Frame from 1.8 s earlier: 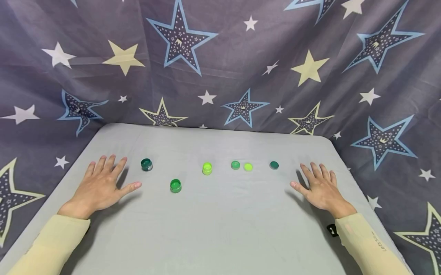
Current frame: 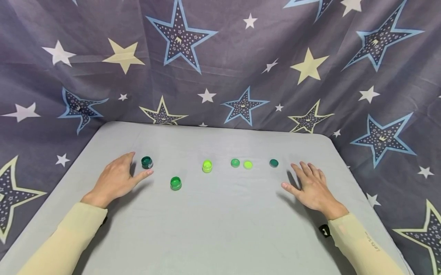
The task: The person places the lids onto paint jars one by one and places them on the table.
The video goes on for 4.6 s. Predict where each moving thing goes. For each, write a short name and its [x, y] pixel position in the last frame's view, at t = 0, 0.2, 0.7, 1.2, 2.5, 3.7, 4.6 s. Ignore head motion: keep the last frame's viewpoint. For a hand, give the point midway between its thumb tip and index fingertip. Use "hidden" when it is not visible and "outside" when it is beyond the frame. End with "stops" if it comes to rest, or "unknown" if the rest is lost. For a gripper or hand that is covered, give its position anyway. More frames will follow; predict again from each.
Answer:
dark green paint jar: [147, 163] [147, 163] [147, 163] [147, 163] [146, 162] [158, 164] [167, 170]
left hand: [138, 161] [139, 161] [141, 160] [143, 161] [143, 163] [156, 166] [166, 172]

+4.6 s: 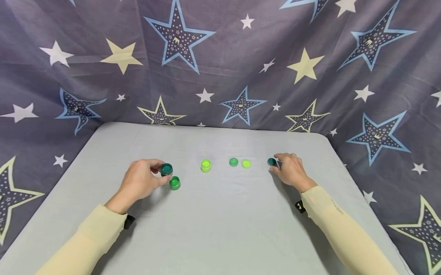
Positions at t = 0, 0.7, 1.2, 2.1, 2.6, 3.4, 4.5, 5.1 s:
dark green paint jar: [166, 170] [173, 175] [177, 178] [184, 184] [188, 187] [194, 191] [197, 198] [198, 202]
dark green jar lid: [271, 161] [271, 161] [271, 161] [271, 163] [270, 166] [265, 172] [257, 182] [251, 190]
left hand: [165, 172] [172, 178] [175, 180] [182, 186] [187, 189] [192, 195] [195, 201] [196, 205]
right hand: [266, 161] [263, 160] [264, 160] [263, 163] [261, 165] [257, 171] [248, 182] [242, 191]

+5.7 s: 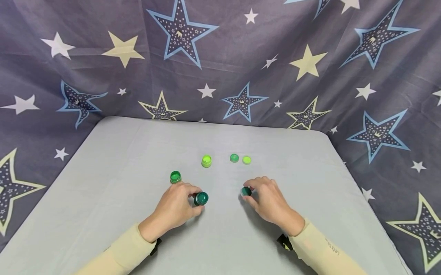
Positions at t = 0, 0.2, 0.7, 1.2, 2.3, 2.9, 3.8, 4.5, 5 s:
dark green paint jar: [201, 199] [201, 199] [203, 202] [206, 204] [210, 207] [211, 208] [210, 209] stops
dark green jar lid: [246, 192] [244, 193] [240, 197] [236, 200] [229, 204] [224, 206] [219, 208] stops
left hand: [198, 203] [198, 202] [200, 204] [202, 206] [206, 208] [206, 211] [205, 214] stops
right hand: [238, 193] [236, 194] [232, 199] [228, 201] [221, 205] [216, 207] [211, 210] stops

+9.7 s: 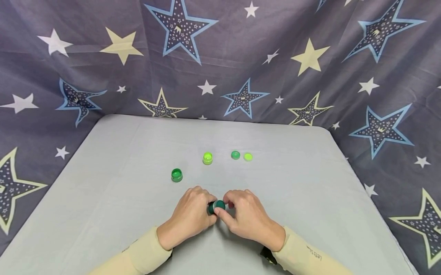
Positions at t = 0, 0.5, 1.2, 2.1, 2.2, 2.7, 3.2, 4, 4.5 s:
dark green paint jar: [211, 208] [211, 208] [211, 208] [211, 208] [211, 207] [206, 200] [194, 187] [165, 163] [156, 157]
dark green jar lid: [219, 205] [219, 206] [220, 206] [220, 204] [219, 204] [211, 198] [196, 184] [166, 159] [155, 154]
left hand: [210, 211] [210, 211] [210, 211] [210, 211] [210, 210] [205, 200] [190, 188] [163, 162] [154, 158]
right hand: [214, 208] [213, 207] [214, 209] [216, 206] [217, 204] [223, 199] [226, 198] [231, 196] [233, 196]

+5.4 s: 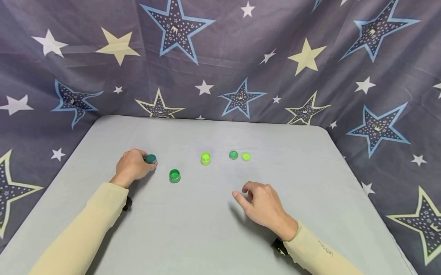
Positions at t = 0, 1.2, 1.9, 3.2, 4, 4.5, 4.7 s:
medium green paint jar: [174, 176] [174, 176] [174, 176] [176, 179] [190, 187] [196, 194] [198, 197]
left hand: [148, 162] [152, 171] [169, 175] [173, 181] [187, 192] [193, 198] [194, 200]
right hand: [233, 194] [234, 190] [237, 187] [237, 181] [233, 170] [231, 163] [231, 161]

